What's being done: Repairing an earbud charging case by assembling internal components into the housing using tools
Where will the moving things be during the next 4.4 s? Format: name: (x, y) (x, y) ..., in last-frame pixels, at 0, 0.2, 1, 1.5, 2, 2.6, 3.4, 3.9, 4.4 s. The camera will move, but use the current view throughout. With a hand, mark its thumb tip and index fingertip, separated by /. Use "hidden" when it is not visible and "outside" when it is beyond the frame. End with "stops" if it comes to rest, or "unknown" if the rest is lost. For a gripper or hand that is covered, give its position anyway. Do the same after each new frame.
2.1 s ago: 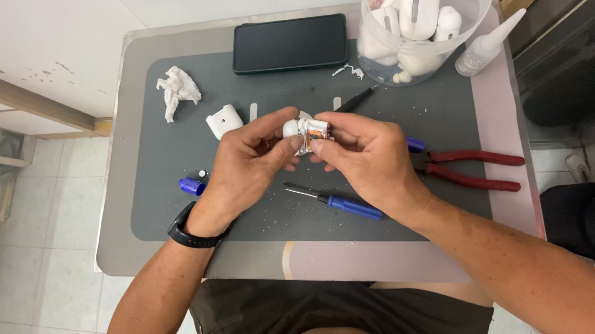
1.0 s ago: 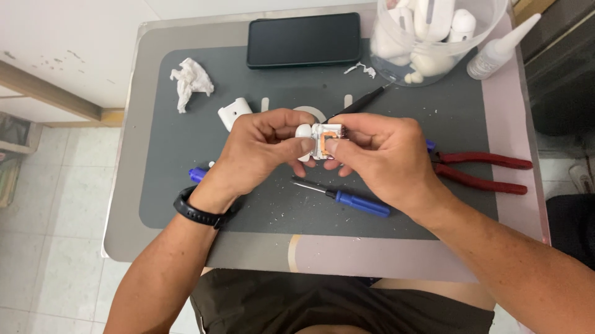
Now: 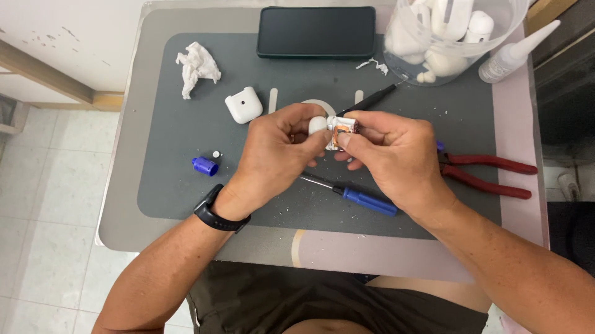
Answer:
earbud case inner assembly with white lid: (335, 132) (333, 134) (331, 130) (330, 132) (328, 126) stops
left hand: (330, 135)/(327, 116) (329, 135)/(327, 117) (328, 136)/(324, 120) (325, 146)/(325, 119) (322, 141)/(321, 112) (325, 139)/(318, 104) (325, 135)/(322, 109) (316, 127)/(318, 95) (321, 131)/(322, 102)
right hand: (342, 139)/(341, 118) (342, 139)/(341, 119) (337, 154)/(334, 116) (330, 149)/(331, 111) (339, 144)/(341, 106) (338, 142)/(344, 109) (336, 139)/(337, 111) stops

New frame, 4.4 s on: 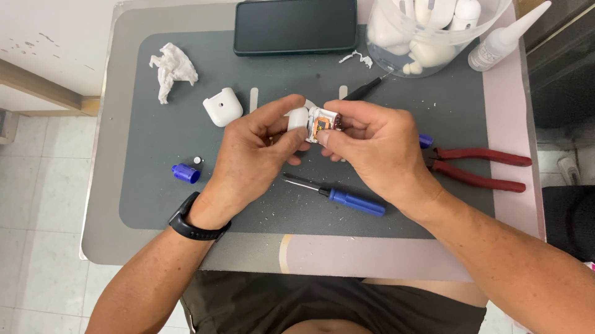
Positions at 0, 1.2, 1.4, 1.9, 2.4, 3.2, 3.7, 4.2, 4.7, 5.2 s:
earbud case inner assembly with white lid: (314, 122) (314, 126) (312, 125) (309, 124) (310, 125) (316, 120) (316, 123) (317, 125) (323, 130) (325, 130)
left hand: (303, 131)/(304, 101) (305, 126)/(306, 115) (304, 128)/(303, 110) (299, 133)/(300, 123) (298, 135)/(298, 125) (304, 137)/(307, 111) (297, 124)/(296, 99) (297, 123)/(305, 97) (312, 128)/(315, 111) (310, 125)/(316, 109)
right hand: (320, 135)/(320, 110) (318, 134)/(316, 115) (317, 133)/(316, 113) (321, 139)/(320, 111) (322, 140)/(327, 113) (328, 137)/(331, 103) (329, 133)/(324, 106) (325, 137)/(322, 107) (314, 130)/(312, 118) (326, 129)/(312, 112)

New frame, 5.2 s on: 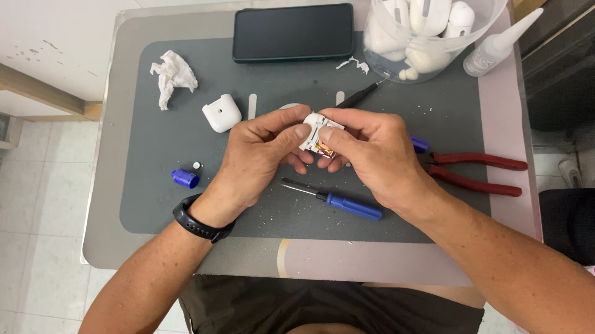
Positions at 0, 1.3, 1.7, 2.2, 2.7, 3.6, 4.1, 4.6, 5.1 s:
earbud case inner assembly with white lid: (321, 135) (319, 127) (313, 130) (311, 138) (310, 139) (308, 141) (313, 135) (315, 133) (318, 137)
left hand: (305, 130)/(312, 113) (302, 139)/(305, 103) (297, 141)/(300, 109) (298, 136)/(305, 107) (293, 123)/(307, 111) (299, 135)/(309, 117) (302, 141)/(312, 119) (308, 145)/(307, 112) (303, 146)/(306, 106)
right hand: (322, 133)/(308, 117) (320, 138)/(324, 93) (320, 144)/(319, 97) (318, 141)/(307, 116) (316, 140)/(307, 116) (308, 145)/(297, 118) (312, 143)/(307, 125) (313, 143)/(308, 119) (316, 142)/(307, 124)

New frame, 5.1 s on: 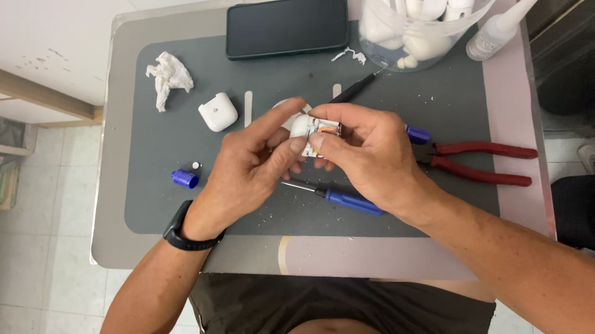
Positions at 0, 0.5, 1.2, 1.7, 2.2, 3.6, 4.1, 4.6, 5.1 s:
earbud case inner assembly with white lid: (315, 133) (312, 131) (310, 134) (310, 137) (312, 133) (312, 141) (314, 132) (309, 115) (306, 122)
left hand: (299, 143)/(302, 102) (302, 141)/(311, 114) (296, 134)/(307, 111) (296, 151)/(308, 115) (302, 139)/(308, 116) (307, 148)/(308, 138) (303, 144)/(307, 110) (298, 127)/(297, 96) (292, 131)/(289, 94)
right hand: (313, 139)/(304, 120) (311, 150)/(299, 133) (306, 147)/(296, 118) (315, 150)/(296, 116) (317, 132)/(307, 106) (318, 140)/(300, 133) (313, 135)/(304, 118) (314, 138)/(320, 109) (311, 138)/(313, 110)

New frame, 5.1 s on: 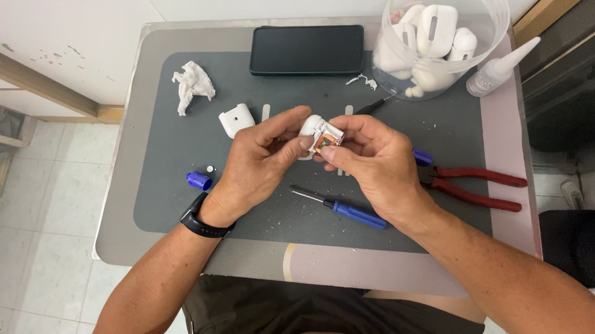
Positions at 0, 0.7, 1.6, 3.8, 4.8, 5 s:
earbud case inner assembly with white lid: (321, 136) (317, 134) (318, 137) (186, 131) stops
white earbud case outer shell: (237, 121) (237, 121) (237, 121) (237, 121) (282, 140) (275, 146)
left hand: (308, 143)/(307, 111) (307, 154)/(306, 119) (302, 143)/(313, 121) (173, 131)/(178, 129) (214, 156)/(218, 162) (223, 141)/(225, 135)
right hand: (324, 152)/(327, 126) (322, 147)/(324, 140) (327, 141)/(324, 125) (234, 288)/(252, 280) (282, 155)/(280, 132) (278, 162)/(272, 136)

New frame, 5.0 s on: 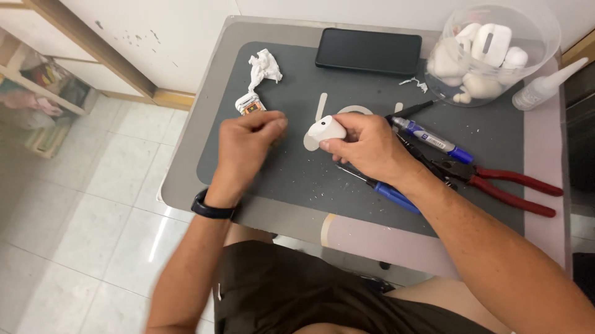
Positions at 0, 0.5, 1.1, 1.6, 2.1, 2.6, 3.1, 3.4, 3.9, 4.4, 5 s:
earbud case inner assembly with white lid: (250, 105) (250, 105) (250, 105) (250, 105) (250, 105) (250, 105) (250, 105) (250, 105) (255, 120) (253, 107) (318, 113)
white earbud case outer shell: (326, 131) (325, 130) (329, 132) (326, 137) (322, 143) (329, 129) (334, 126) (336, 121) (338, 118) (339, 120) (346, 107)
left hand: (283, 120)/(284, 116) (283, 113)/(290, 115) (315, 135)/(319, 133) (324, 150)/(325, 142) (318, 149)/(324, 148) (282, 150)/(274, 118) (333, 138)/(326, 103) (242, 116)/(260, 90) (246, 129)/(267, 105) (250, 108)/(258, 90) (311, 106)/(319, 103)
right hand: (326, 146)/(324, 123) (322, 147)/(319, 121) (328, 142)/(319, 114) (329, 136)/(322, 123) (326, 143)/(317, 125) (335, 132)/(328, 114) (354, 117)/(336, 109) (347, 114)/(339, 107) (348, 112)/(340, 102) (348, 110)/(341, 104) (355, 102)/(352, 91)

